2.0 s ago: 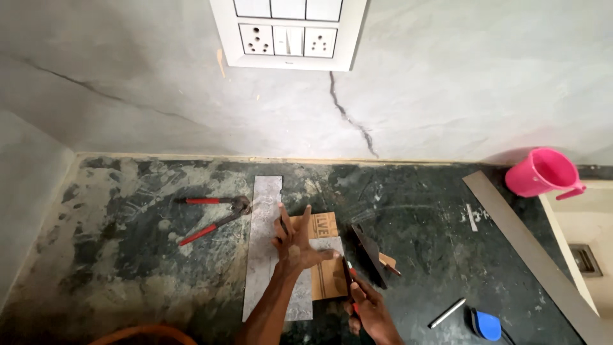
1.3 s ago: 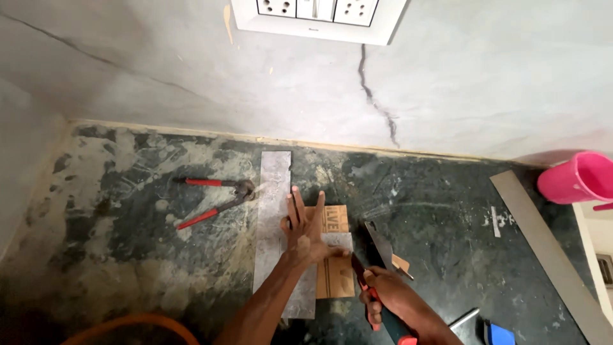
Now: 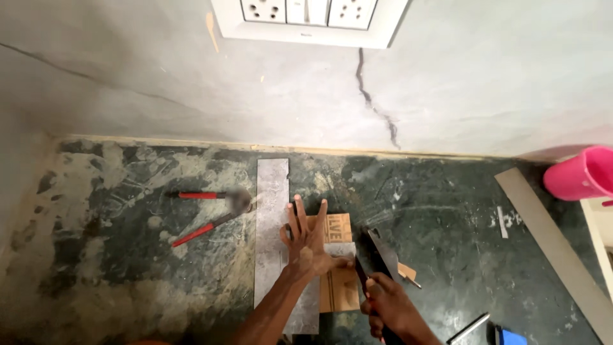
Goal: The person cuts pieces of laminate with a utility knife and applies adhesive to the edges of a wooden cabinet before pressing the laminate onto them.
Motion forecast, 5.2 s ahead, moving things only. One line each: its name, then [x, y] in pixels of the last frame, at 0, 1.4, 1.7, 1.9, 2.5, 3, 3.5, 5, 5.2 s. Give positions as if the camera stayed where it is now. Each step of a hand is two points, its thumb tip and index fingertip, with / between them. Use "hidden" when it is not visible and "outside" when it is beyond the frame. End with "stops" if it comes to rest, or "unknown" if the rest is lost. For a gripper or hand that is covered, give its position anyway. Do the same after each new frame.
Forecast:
chisel with black and red handle: [372, 299] [380, 282] [379, 293] [372, 289] [377, 274] [448, 306] stops
red utility knife: [380, 314] [380, 314] [380, 314] [380, 314] [380, 314] [380, 314] [394, 304] [412, 285] [412, 285]
small dark hand plane: [384, 254] [384, 254] [384, 254] [384, 254] [384, 254] [384, 254] [384, 254] [355, 259] [354, 237]
small notched grey laminate piece: [308, 286] [306, 284] [310, 286] [306, 282] [309, 289] [309, 290] [310, 275] [309, 261] [310, 265]
left hand: [355, 263]/[324, 203] [349, 264]/[321, 202] [350, 263]/[323, 202] [350, 257]/[323, 198] [349, 266]/[323, 205] [349, 263]/[324, 209] [343, 248]/[316, 211] [350, 231]/[297, 188] [342, 236]/[296, 187]
right hand: [367, 278]/[362, 283] [361, 259]/[363, 264] [364, 266]/[364, 275] [366, 270]/[362, 269] [369, 249]/[363, 256] [454, 302]/[465, 296] [386, 313]/[390, 301] [363, 254]/[364, 251] [359, 226]/[360, 228]

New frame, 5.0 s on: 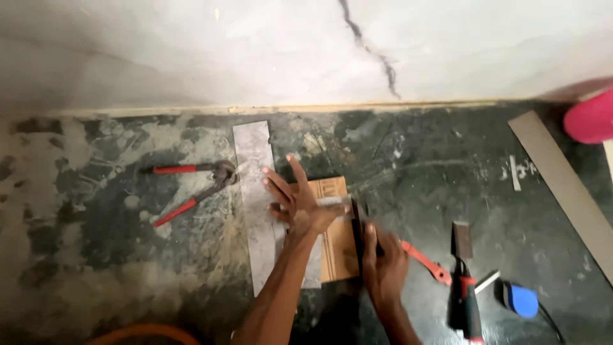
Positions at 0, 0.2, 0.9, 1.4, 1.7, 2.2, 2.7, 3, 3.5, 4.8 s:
small dark hand plane: [362, 235] [360, 212] [357, 247] [362, 224] [362, 240] [364, 232] [354, 191] [366, 223] [350, 209] [368, 243]
small notched grey laminate piece: [309, 241] [310, 245] [306, 246] [314, 239] [312, 240] [318, 244] [313, 241] [320, 236] [304, 230] [304, 244]
left hand: [355, 204]/[290, 159] [346, 210]/[289, 158] [346, 208]/[287, 159] [352, 207]/[295, 157] [351, 209]/[296, 156] [350, 212]/[297, 159] [341, 212]/[295, 154] [354, 200]/[299, 153] [340, 193]/[300, 149] [350, 212]/[281, 180]
right hand: [371, 231]/[372, 226] [366, 200]/[366, 201] [368, 227]/[367, 230] [372, 210]/[372, 218] [372, 216]/[373, 220] [374, 215]/[374, 217] [365, 183]/[366, 190] [371, 211]/[374, 211] [367, 190]/[368, 190] [375, 228]/[374, 228]

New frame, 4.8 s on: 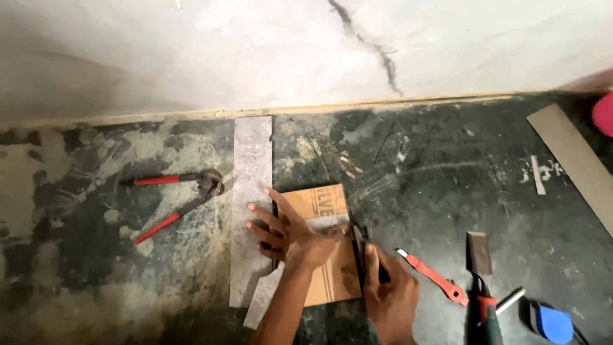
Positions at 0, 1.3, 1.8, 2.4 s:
small dark hand plane: [363, 257] [357, 244] [361, 230] [360, 269]
small notched grey laminate piece: [290, 262] [284, 258] [295, 243] [290, 246]
left hand: [342, 225]/[264, 191] [338, 226]/[264, 190] [340, 220]/[269, 182] [338, 213]/[269, 176]
right hand: [366, 245]/[367, 243] [360, 228]/[362, 228] [365, 223]/[363, 231] [369, 254]/[367, 268]

